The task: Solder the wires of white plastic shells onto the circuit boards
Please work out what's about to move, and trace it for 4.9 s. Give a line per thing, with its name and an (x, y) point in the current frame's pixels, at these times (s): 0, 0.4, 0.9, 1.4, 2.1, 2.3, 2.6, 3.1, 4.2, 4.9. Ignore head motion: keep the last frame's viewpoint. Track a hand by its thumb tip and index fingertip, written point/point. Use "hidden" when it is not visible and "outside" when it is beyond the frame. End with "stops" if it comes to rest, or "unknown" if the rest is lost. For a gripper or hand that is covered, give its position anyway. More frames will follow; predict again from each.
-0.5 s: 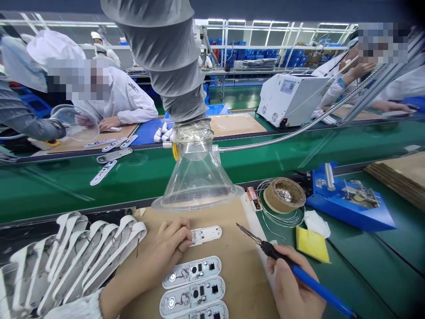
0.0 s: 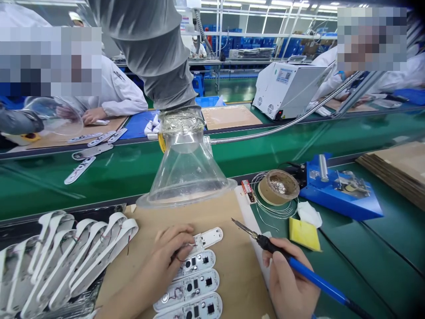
blue soldering iron: (287, 258) (288, 259) (295, 265) (274, 270) (269, 271) (271, 272) (270, 271) (266, 269) (271, 270) (271, 271)
white plastic shell with wires: (201, 242) (190, 231) (201, 232) (206, 237) (207, 238) (207, 238) (206, 236) (206, 236) (200, 232) (200, 232)
left hand: (185, 243)/(193, 247) (176, 231)/(178, 242) (191, 251)/(194, 264) (197, 258)/(203, 264) (195, 259)/(202, 267) (197, 256)/(203, 265) (197, 257)/(204, 264) (198, 257)/(203, 266) (195, 254)/(196, 264) (193, 250)/(194, 262)
right hand: (272, 248)/(270, 243) (273, 248)/(271, 244) (282, 257)/(279, 253) (254, 261)/(251, 262) (250, 265)/(247, 264) (252, 264)/(249, 263) (251, 263)/(248, 263) (250, 263)/(246, 262) (255, 263)/(252, 261) (255, 263)/(252, 262)

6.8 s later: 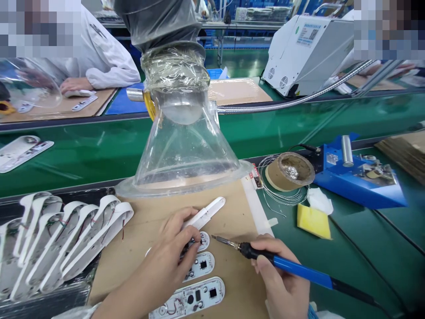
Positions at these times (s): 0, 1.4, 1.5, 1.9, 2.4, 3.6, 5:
blue soldering iron: (274, 261) (276, 267) (276, 267) (274, 271) (269, 272) (272, 269) (274, 265)
right hand: (254, 252)/(252, 249) (257, 256)/(252, 254) (257, 257)/(252, 255) (254, 261)/(249, 258) (251, 262)/(246, 260) (253, 257)/(249, 257) (254, 255)/(251, 253)

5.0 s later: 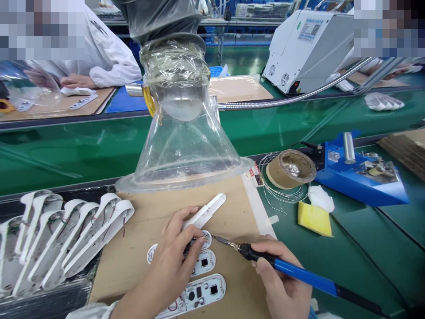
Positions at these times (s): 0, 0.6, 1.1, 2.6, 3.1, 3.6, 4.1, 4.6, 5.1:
blue soldering iron: (274, 262) (274, 264) (272, 267) (286, 266) (280, 258) (273, 251) (265, 241) (271, 249) (296, 295)
white plastic shell with wires: (201, 216) (204, 219) (205, 220) (166, 211) (66, 158) stops
white plastic shell with wires: (102, 237) (102, 237) (102, 237) (102, 237) (104, 222) (195, 240) (229, 251) (227, 260) (208, 241)
white oval circuit board: (179, 247) (179, 247) (179, 247) (163, 243) (105, 142) stops
left hand: (197, 235)/(202, 244) (198, 240)/(204, 248) (198, 241)/(204, 248) (168, 213)/(183, 207) (112, 221)/(121, 227) (171, 224)/(175, 234) (212, 249)/(224, 258) (211, 263)/(210, 279) (195, 263)/(202, 270)
right hand: (255, 252)/(251, 250) (255, 254)/(250, 251) (253, 259)/(248, 257) (268, 257)/(267, 253) unknown

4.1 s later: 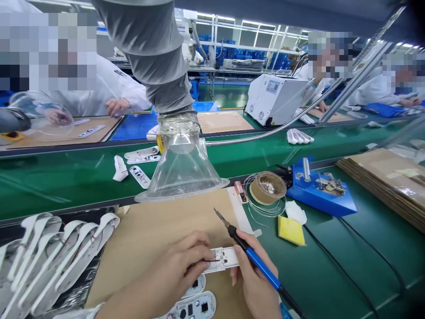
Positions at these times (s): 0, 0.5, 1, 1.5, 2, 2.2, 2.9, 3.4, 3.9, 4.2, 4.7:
blue soldering iron: (249, 251) (253, 256) (274, 297) (264, 304) (265, 305) (264, 304) (264, 295) (259, 283) (254, 281) (248, 283) (245, 285)
white plastic shell with wires: (218, 260) (215, 265) (201, 257) (200, 253) (201, 253) (201, 253) (192, 245) (187, 240) (188, 242) stops
white oval circuit board: (178, 291) (178, 291) (178, 291) (178, 291) (178, 291) (178, 291) (168, 280) (165, 270) stops
left hand: (203, 260)/(214, 268) (202, 270)/(201, 286) (188, 279)/(195, 288) (190, 276)/(198, 282) (191, 276)/(197, 284) (191, 273)/(197, 281) (185, 265)/(190, 272) (182, 258)/(186, 263) (181, 260)/(184, 273) stops
right hand: (236, 244)/(232, 233) (240, 250)/(238, 238) (257, 286)/(252, 281) (247, 296)/(242, 291) (246, 295)/(242, 291) (245, 293)/(241, 288) (245, 284)/(242, 282) (240, 274)/(237, 271) (237, 271)/(234, 271) (231, 275)/(228, 276) (228, 277)/(225, 277)

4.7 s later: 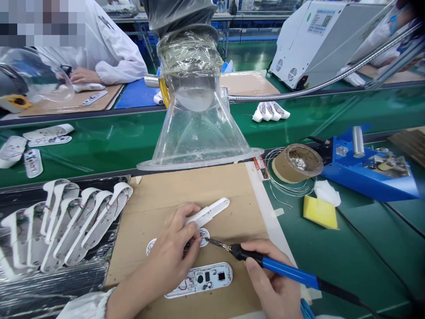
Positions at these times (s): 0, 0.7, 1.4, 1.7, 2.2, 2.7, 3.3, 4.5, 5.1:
blue soldering iron: (264, 261) (269, 263) (274, 261) (268, 260) (264, 258) (274, 260) (270, 264) hidden hidden
white plastic shell with wires: (203, 216) (202, 216) (204, 215) (204, 216) (205, 213) (204, 213) (205, 215) (108, 144) (42, 130)
white plastic shell with wires: (108, 215) (108, 215) (108, 215) (108, 215) (108, 215) (108, 215) (108, 215) (108, 215) (103, 226)
white oval circuit board: (178, 243) (178, 243) (178, 243) (178, 243) (178, 243) (178, 243) (178, 243) (153, 197) (108, 128)
left hand: (196, 233)/(198, 243) (196, 232)/(198, 243) (195, 233)/(198, 246) (196, 233)/(197, 245) (197, 231)/(199, 242) (196, 232)/(199, 243) (198, 234)/(200, 246) (146, 172)/(152, 167) (123, 194)/(125, 204)
right hand: (246, 252)/(241, 250) (250, 252)/(245, 251) (252, 251)/(250, 248) (249, 249)/(245, 248) (246, 249)/(241, 247) (254, 248)/(250, 247) (251, 254)/(245, 251) unknown

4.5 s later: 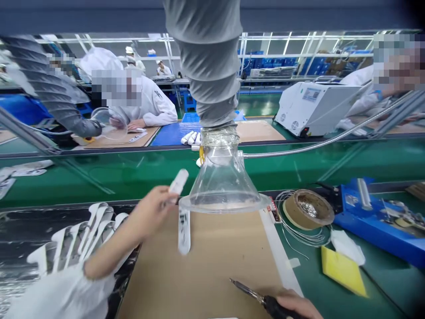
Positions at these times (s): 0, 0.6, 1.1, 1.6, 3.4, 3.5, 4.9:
blue soldering iron: hidden hidden (283, 288) (283, 294) hidden (306, 309) (295, 305)
white plastic shell with wires: (174, 189) (146, 179) stops
white plastic shell with wires: (118, 232) (128, 250) (218, 278) (237, 293) (219, 254) stops
white oval circuit board: (184, 227) (166, 172) stops
left hand: (175, 202)/(179, 199) (154, 220)/(152, 230) (202, 264)/(208, 276) (232, 283)/(237, 291) (207, 272)/(218, 282) stops

